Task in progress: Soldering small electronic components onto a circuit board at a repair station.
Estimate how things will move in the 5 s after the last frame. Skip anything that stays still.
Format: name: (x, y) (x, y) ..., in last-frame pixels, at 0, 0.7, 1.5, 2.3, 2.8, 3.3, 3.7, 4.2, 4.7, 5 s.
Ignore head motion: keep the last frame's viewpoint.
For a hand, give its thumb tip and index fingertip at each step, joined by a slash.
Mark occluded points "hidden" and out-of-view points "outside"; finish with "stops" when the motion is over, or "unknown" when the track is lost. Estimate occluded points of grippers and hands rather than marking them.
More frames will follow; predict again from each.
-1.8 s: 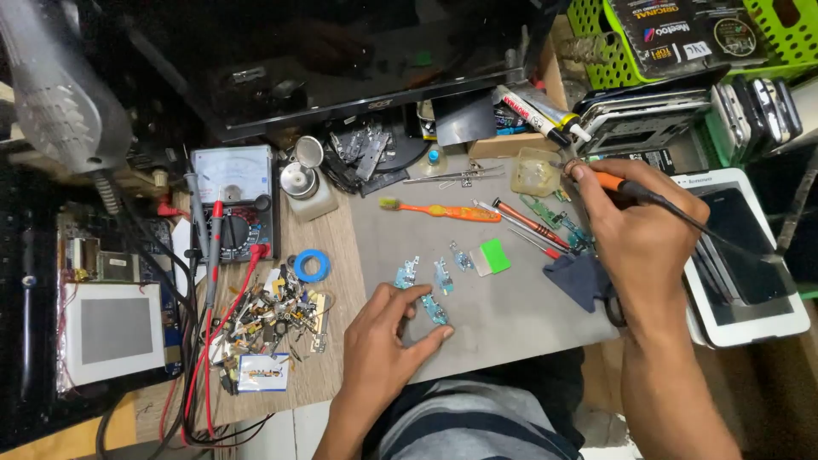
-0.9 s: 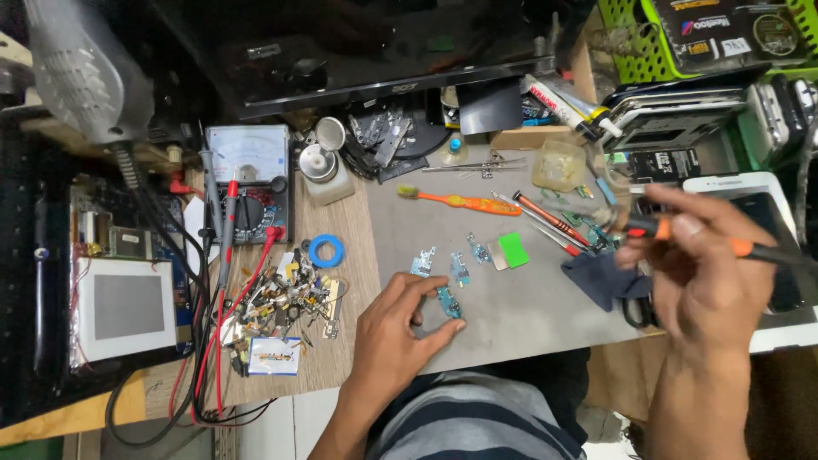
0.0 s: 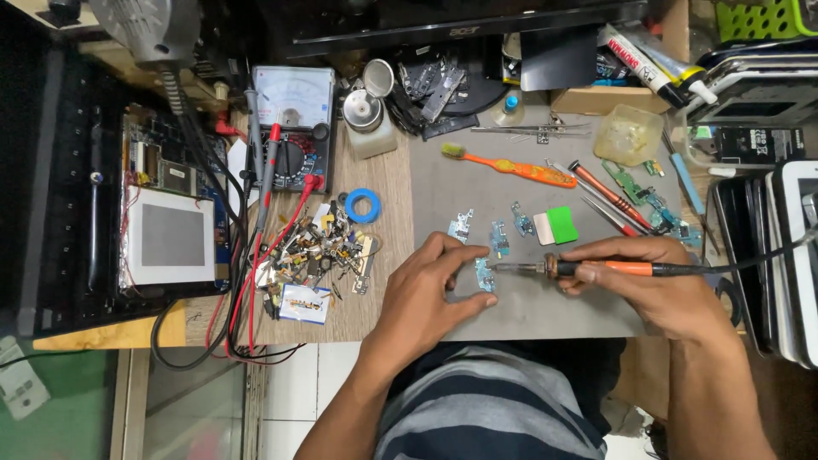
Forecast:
orange and black soldering iron: (594, 268) (592, 267) (593, 269) (628, 272) (647, 295) (659, 301) (656, 302) (651, 302) stops
long metal tweezers: (527, 129) (527, 129) (527, 129) (527, 129) (527, 129) (548, 120) (596, 129) (587, 117) (530, 101) (525, 97)
left hand: (492, 300)/(488, 252) (491, 301)/(483, 255) (490, 301)/(478, 259) (484, 272)/(471, 250) (535, 160)/(535, 151) (545, 134)/(542, 124) (591, 138)/(609, 142) (594, 131)/(605, 116) (552, 105)/(542, 117) (549, 112)/(533, 130)
right hand: (578, 273)/(562, 255) (578, 271)/(577, 261) (579, 273)/(577, 263) (626, 263)/(614, 249) (646, 284)/(614, 277) (656, 292)/(622, 284) (651, 293)/(622, 286) (647, 292)/(615, 284) stops

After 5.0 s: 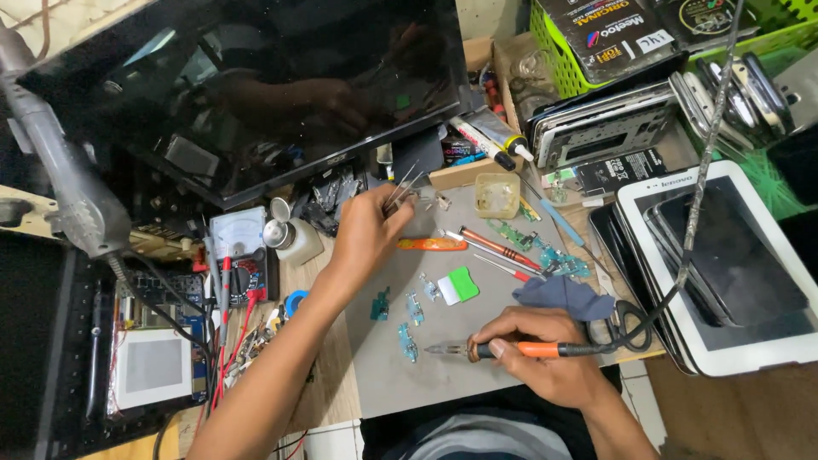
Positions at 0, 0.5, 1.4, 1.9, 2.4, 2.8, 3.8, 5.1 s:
orange and black soldering iron: (504, 350) (505, 352) (506, 352) (504, 352) (503, 351) (505, 352) (484, 325) (482, 335)
long metal tweezers: (397, 194) (424, 200) (472, 189) (474, 189) (477, 191) (468, 193) (354, 359) (367, 355)
left hand: (411, 203)/(405, 219) (424, 203)/(419, 222) (465, 189)/(458, 209) (448, 198)/(460, 209) (448, 200)/(465, 209) (465, 197)/(463, 191) (343, 369)/(343, 362) (353, 364)/(355, 353)
right hand: (492, 342)/(475, 341) (495, 344)/(478, 343) (494, 343)/(478, 344) (492, 343)/(478, 342) (493, 343)/(477, 342) (492, 342)/(478, 343) (478, 324)/(473, 307) (478, 335)/(473, 324)

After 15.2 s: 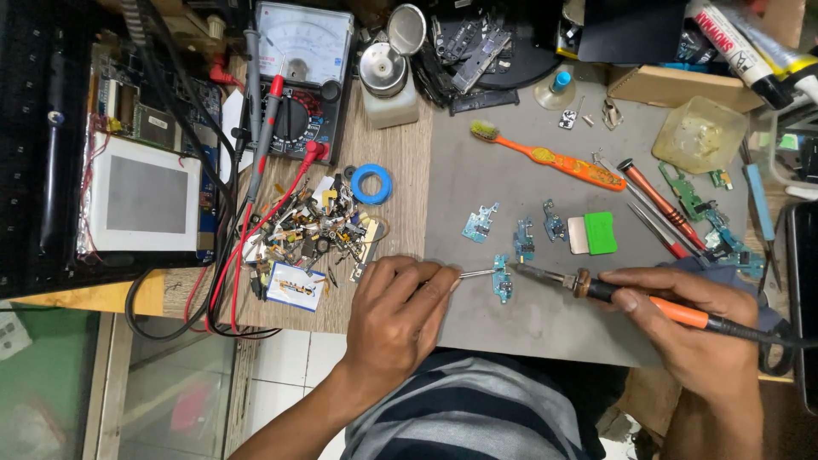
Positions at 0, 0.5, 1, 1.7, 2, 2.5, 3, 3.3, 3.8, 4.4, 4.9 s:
long metal tweezers: (461, 275) (461, 276) (460, 276) (460, 276) (461, 276) (462, 276) (462, 276) (463, 275) (462, 275) (462, 275) (455, 256)
left hand: (447, 279)/(458, 270) (447, 278)/(457, 270) (449, 279)/(458, 270) (448, 280)/(459, 270) (448, 280)/(458, 272) (449, 282)/(460, 271) (453, 281)/(462, 270) (454, 281)/(463, 270) (455, 281)/(463, 269) (457, 283)/(461, 267) (448, 269)/(453, 246)

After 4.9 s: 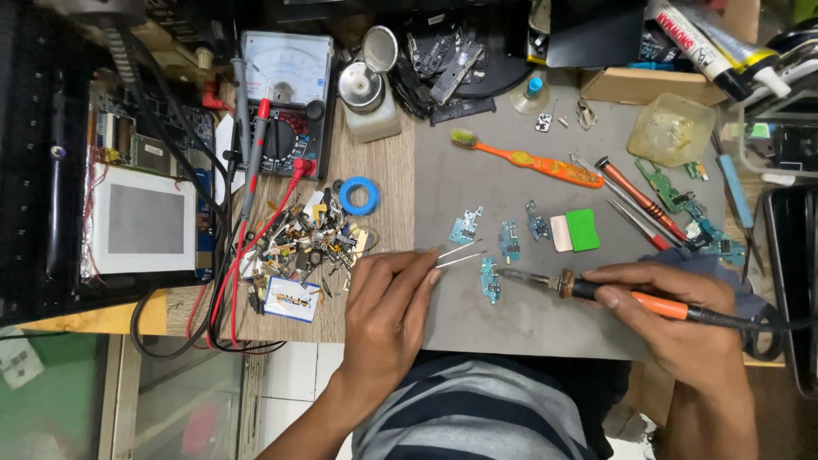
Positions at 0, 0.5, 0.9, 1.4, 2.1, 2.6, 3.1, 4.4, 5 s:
orange and black soldering iron: (601, 293) (605, 294) (606, 296) (610, 296) (613, 300) (615, 315) (615, 316) (628, 320) (620, 317)
small blue circuit board: (489, 281) (489, 281) (489, 281) (489, 281) (487, 281) (482, 296) (489, 303) (485, 289) (491, 291)
long metal tweezers: (442, 261) (555, 159) (619, 124) (600, 127) stops
left hand: (433, 273)/(436, 250) (546, 170)/(569, 154) (606, 135)/(625, 116) (503, 313)/(480, 246) (485, 312)/(482, 262) (479, 330)/(478, 275) (482, 336)/(490, 281) (470, 317)/(464, 295) (479, 313)/(469, 299)
right hand: (599, 293)/(593, 279) (597, 293)/(591, 278) (598, 294)/(591, 279) (612, 292)/(604, 278) (617, 298)/(606, 283) (615, 317)/(608, 294) (614, 316)/(608, 295) (630, 326)/(621, 297) (623, 325)/(617, 293)

